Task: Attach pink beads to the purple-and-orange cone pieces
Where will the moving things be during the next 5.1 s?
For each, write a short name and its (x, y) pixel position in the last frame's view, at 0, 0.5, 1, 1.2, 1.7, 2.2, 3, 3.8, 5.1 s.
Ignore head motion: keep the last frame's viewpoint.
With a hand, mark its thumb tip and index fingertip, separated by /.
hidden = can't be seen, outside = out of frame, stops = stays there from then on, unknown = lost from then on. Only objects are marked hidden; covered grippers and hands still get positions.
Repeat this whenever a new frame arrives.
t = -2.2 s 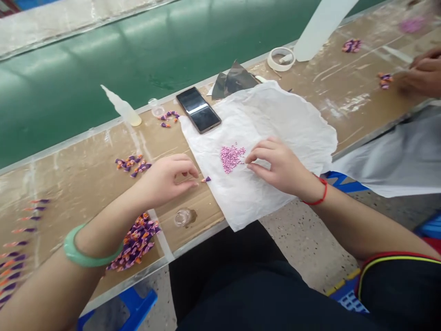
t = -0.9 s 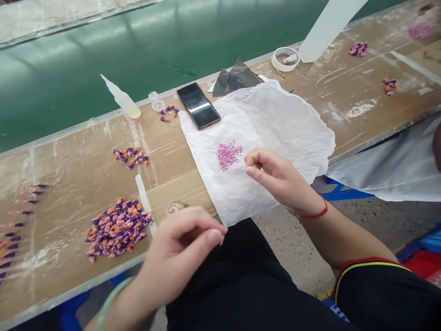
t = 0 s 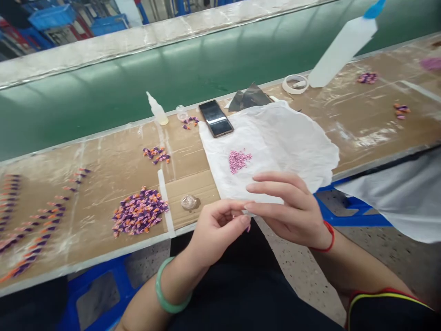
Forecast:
purple-and-orange cone piece: (247, 225) (233, 223) (219, 222) (220, 225) (227, 233) (225, 235) (212, 243) (179, 224) (162, 234)
thin metal pin: hidden hidden (237, 216) (236, 225) (234, 227) (230, 228) hidden hidden (170, 232)
left hand: (258, 216)/(255, 215) (233, 208)/(236, 213) (236, 219)/(232, 227) (237, 225)/(232, 233) (240, 224)/(227, 230) (231, 222)/(223, 233) (210, 235)/(211, 247) (181, 226)/(183, 228) (165, 242)/(163, 236)
right hand: (257, 206)/(246, 216) (235, 207)/(236, 211) (242, 215)/(244, 222) (242, 218)/(247, 229) (237, 216)/(241, 229) (236, 222)/(234, 233) (220, 235)/(224, 246) (195, 198)/(197, 199) (172, 230)/(177, 237)

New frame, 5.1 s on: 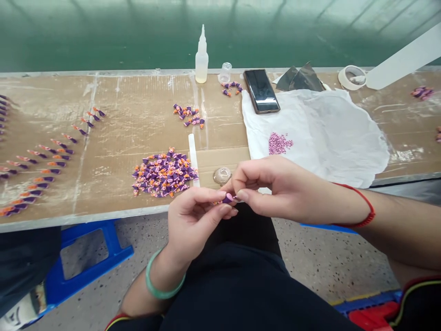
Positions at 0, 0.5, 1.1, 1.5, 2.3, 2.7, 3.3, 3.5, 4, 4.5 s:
purple-and-orange cone piece: (227, 198) (233, 200) (234, 200) (231, 203) (243, 204) (193, 184) hidden hidden hidden hidden
purple-and-orange cone piece: hidden hidden hidden hidden hidden hidden hidden hidden (191, 128) (223, 198)
left hand: (235, 206)/(226, 200) (239, 208)/(230, 202) (240, 209)/(230, 202) (236, 210)/(230, 204) (245, 210)/(238, 206) (199, 189)/(198, 189) (188, 123)/(189, 122) (183, 126)/(185, 125) (192, 131)/(191, 129) (223, 196)/(223, 202)
right hand: (237, 195)/(246, 204) (241, 200)/(249, 209) (243, 198)/(254, 214) (249, 195)/(251, 211) (257, 203)/(263, 218) (263, 191)/(262, 200) (304, 157)/(299, 167) (317, 150)/(312, 158) (280, 155)/(271, 159) (281, 156)/(276, 162)

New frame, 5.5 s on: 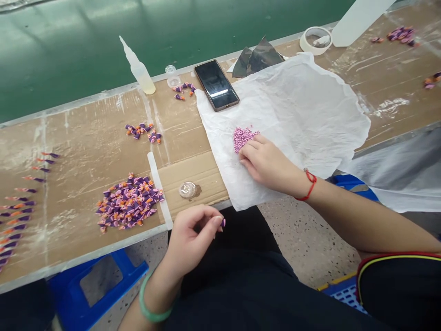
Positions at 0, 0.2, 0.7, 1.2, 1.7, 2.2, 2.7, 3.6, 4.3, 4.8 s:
purple-and-orange cone piece: (223, 222) (229, 202) (241, 212) (236, 226) (224, 228) (192, 223) (190, 221) (169, 233) (172, 234) (173, 230)
thin metal pin: hidden hidden hidden (238, 215) (228, 218) hidden hidden (180, 229) hidden hidden
left hand: (220, 214)/(222, 226) (228, 198)/(231, 208) (241, 205)/(241, 216) (246, 215)/(233, 224) (231, 218)/(221, 225) (197, 224)/(197, 225) (193, 225)/(195, 225) (174, 238)/(165, 233) (176, 239)/(168, 235) (176, 238)/(174, 231)
right hand: (242, 160)/(244, 166) (242, 175)/(249, 184) (250, 198)/(249, 212) (245, 210)/(251, 221) (232, 214)/(238, 224) (195, 187)/(201, 189) (190, 185)/(197, 186) (182, 227)/(190, 232) (181, 233)/(189, 241) (182, 229)/(192, 237)

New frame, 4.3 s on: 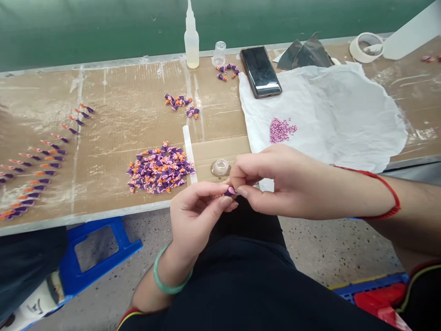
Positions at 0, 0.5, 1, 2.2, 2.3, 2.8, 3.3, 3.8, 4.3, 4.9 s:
purple-and-orange cone piece: hidden hidden hidden hidden (190, 106) (224, 156) (259, 208) (268, 195) (276, 184) (285, 171)
left hand: (232, 197)/(227, 192) (236, 195)/(228, 190) (237, 188)/(236, 181) (190, 111)/(192, 107) (193, 111)/(195, 109) (227, 158)/(219, 161) (262, 205)/(254, 215) (269, 190)/(266, 200) (276, 165)/(278, 169) (287, 163)/(283, 172)
right hand: (239, 192)/(246, 201) (238, 190)/(248, 198) (262, 165)/(263, 170) (309, 135)/(300, 148) (314, 135)/(302, 145) (294, 143)/(290, 149) (278, 139)/(273, 147) (276, 143)/(274, 150) (287, 157)/(285, 165) (291, 156)/(291, 165)

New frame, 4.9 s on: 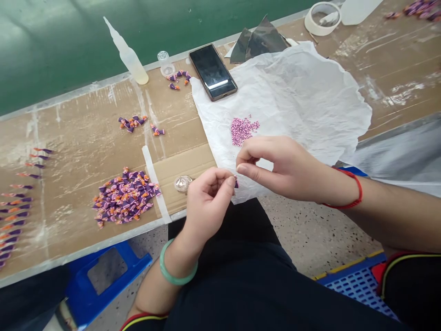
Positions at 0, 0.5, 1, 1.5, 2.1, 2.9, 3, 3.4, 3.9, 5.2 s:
purple-and-orange cone piece: (236, 184) (232, 186) (225, 190) (195, 213) (180, 216) (166, 220) (167, 221) (170, 223) (167, 223) hidden
left hand: (235, 176)/(235, 186) (235, 179)/(230, 190) (226, 184)/(226, 194) (197, 212)/(196, 218) (185, 218)/(183, 222) (170, 227)/(161, 225) (172, 228)/(162, 227) (174, 232)/(165, 231) (169, 235)/(165, 231) (134, 179)/(136, 180)
right hand: (238, 168)/(241, 176) (239, 180)/(244, 186) (231, 184)/(239, 190) (210, 181)/(214, 187) (186, 179)/(193, 180) (179, 215)/(187, 219) (181, 217)/(189, 220) (183, 222)/(185, 229) (177, 224)/(184, 232) (226, 153)/(234, 166)

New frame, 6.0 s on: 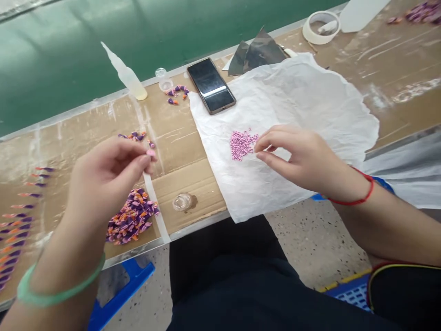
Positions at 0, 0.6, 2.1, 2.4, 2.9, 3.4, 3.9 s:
purple-and-orange cone piece: (150, 154) (205, 251) (232, 223) (229, 222) (221, 226) (213, 230) hidden
thin metal pin: hidden hidden hidden hidden hidden (231, 223) (224, 231)
left hand: (153, 157)/(154, 159) (204, 248)/(204, 253) (235, 213)/(235, 215) (227, 211)/(230, 213) (220, 212)/(225, 220) (226, 225)/(228, 238) (212, 236)/(210, 240)
right hand: (258, 153)/(258, 160) (248, 159)/(246, 165) (234, 209)/(235, 213) (227, 209)/(231, 215) (224, 212)/(227, 216) (239, 220)/(243, 232) (230, 228)/(235, 240)

